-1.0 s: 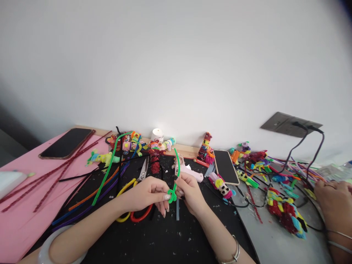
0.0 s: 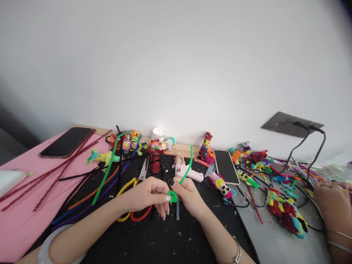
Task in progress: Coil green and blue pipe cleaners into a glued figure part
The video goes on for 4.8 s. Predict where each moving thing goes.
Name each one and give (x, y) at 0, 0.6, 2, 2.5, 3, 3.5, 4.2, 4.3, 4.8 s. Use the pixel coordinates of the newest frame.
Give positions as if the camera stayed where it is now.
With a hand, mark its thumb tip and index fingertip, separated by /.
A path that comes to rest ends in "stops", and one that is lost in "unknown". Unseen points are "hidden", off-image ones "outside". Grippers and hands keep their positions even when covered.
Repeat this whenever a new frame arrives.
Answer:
green pipe cleaner: (175, 193) (182, 183) (183, 183) (185, 183) (187, 183) (187, 183) (176, 175) (176, 176) (174, 173)
left hand: (173, 198)/(168, 205) (173, 189)/(169, 198) (172, 186)/(167, 192) (171, 182)/(167, 193) (171, 182)/(167, 190) (169, 180)/(169, 184) (163, 171)/(162, 177) (163, 172)/(162, 179) (161, 168)/(158, 174)
right hand: (171, 182)/(179, 194) (173, 179)/(176, 193) (171, 181)/(174, 191) (173, 179)/(174, 189) (177, 177)/(178, 188) (178, 178)/(179, 191) (191, 170)/(186, 163) (191, 170)/(188, 161) (203, 169)/(188, 167)

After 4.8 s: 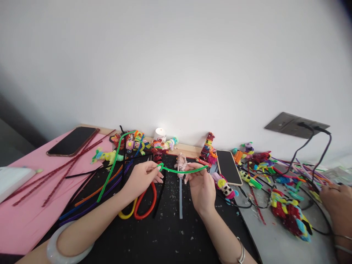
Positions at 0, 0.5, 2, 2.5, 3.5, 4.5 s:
green pipe cleaner: (177, 172) (173, 173) (171, 177) (169, 176) (180, 205) (178, 190)
left hand: (164, 167)/(161, 173) (164, 167)/(161, 172) (166, 178)/(166, 183) (164, 175)/(167, 175) (176, 206)/(175, 217) (178, 196)/(174, 204)
right hand: (206, 169)/(191, 167) (199, 169)/(193, 178) (177, 178)/(172, 183) (172, 183)/(169, 183) (192, 167)/(192, 175) (179, 174)/(180, 179)

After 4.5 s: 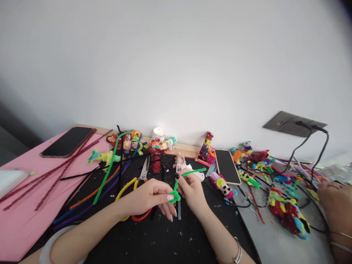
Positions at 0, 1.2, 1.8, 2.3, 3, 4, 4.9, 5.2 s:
green pipe cleaner: (176, 191) (174, 180) (172, 181) (175, 186) (175, 182) stops
left hand: (176, 196)/(172, 205) (169, 181)/(171, 176) (169, 182)/(170, 176) (174, 185)/(174, 183) (174, 189)/(174, 181) (175, 189)/(170, 185) (175, 181)/(170, 193) (175, 186)/(169, 195)
right hand: (177, 174)/(178, 179) (175, 178)/(177, 184) (175, 177)/(174, 187) (179, 172)/(182, 185) (179, 175)/(182, 185) (182, 173)/(184, 183) (179, 174)/(179, 186) (178, 174)/(180, 186)

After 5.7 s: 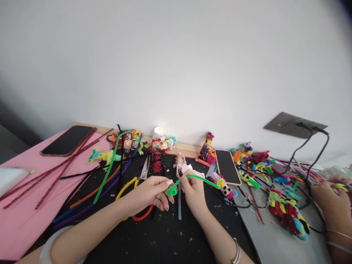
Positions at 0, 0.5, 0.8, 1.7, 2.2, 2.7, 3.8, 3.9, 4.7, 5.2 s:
green pipe cleaner: (177, 184) (177, 184) (177, 180) (167, 176) (168, 175) (166, 175) (169, 175) stops
left hand: (174, 181)/(172, 191) (177, 186)/(171, 196) (176, 180)/(171, 185) (163, 167)/(160, 167) (161, 167)/(161, 166) (160, 165)/(159, 163) (166, 176)/(168, 175) stops
right hand: (180, 172)/(182, 183) (179, 174)/(182, 183) (183, 170)/(184, 183) (167, 191)/(170, 189) (183, 175)/(182, 180) (175, 190)/(174, 184) (175, 180)/(172, 183) (175, 180)/(171, 181) (174, 181)/(172, 178) (173, 182)/(172, 181)

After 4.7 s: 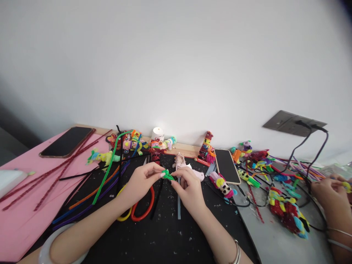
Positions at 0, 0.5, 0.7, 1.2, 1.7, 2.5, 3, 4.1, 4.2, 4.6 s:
green pipe cleaner: (168, 176) (168, 177) (167, 175) (169, 176) (170, 175) (168, 182) (167, 179) (172, 182) stops
left hand: (164, 174)/(165, 173) (165, 175)/(166, 176) (164, 174)/(165, 172) (166, 174)/(165, 173) (166, 174)/(164, 170) (171, 185)/(173, 178) (169, 181)/(170, 178) (171, 184)/(170, 181) (171, 187)/(171, 184) (172, 183)/(170, 180)
right hand: (173, 181)/(171, 178) (172, 182)/(171, 181) (172, 181)/(170, 172) (174, 180)/(174, 170) (168, 187)/(167, 194) (179, 174)/(180, 187) (181, 174)/(184, 185) (178, 175)/(178, 185) (177, 177)/(176, 187) (175, 177)/(180, 188)

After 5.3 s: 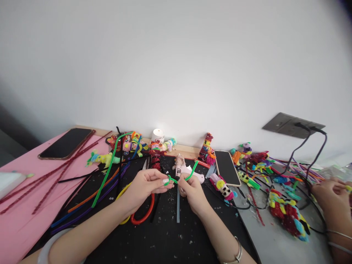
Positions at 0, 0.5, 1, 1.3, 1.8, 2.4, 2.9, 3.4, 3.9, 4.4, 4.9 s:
green pipe cleaner: (173, 180) (171, 182) (171, 181) (172, 181) (172, 182) (170, 185) (170, 183) (170, 187) (174, 192) (172, 197) (173, 194)
left hand: (169, 180)/(166, 180) (172, 185)/(172, 180) (171, 184)/(171, 179) (171, 184)/(171, 179) (172, 183)/(170, 180) (170, 182)/(170, 184) (170, 180)/(171, 181) (169, 184)/(173, 179) (174, 193)/(172, 196) (175, 193)/(169, 203) (174, 189)/(172, 203)
right hand: (177, 178)/(183, 189) (175, 179)/(178, 189) (174, 180)/(179, 191) (174, 181)/(178, 192) (174, 182)/(180, 191) (173, 183)/(177, 191) (174, 182)/(179, 191) (173, 182)/(176, 188) (174, 181)/(176, 189) stops

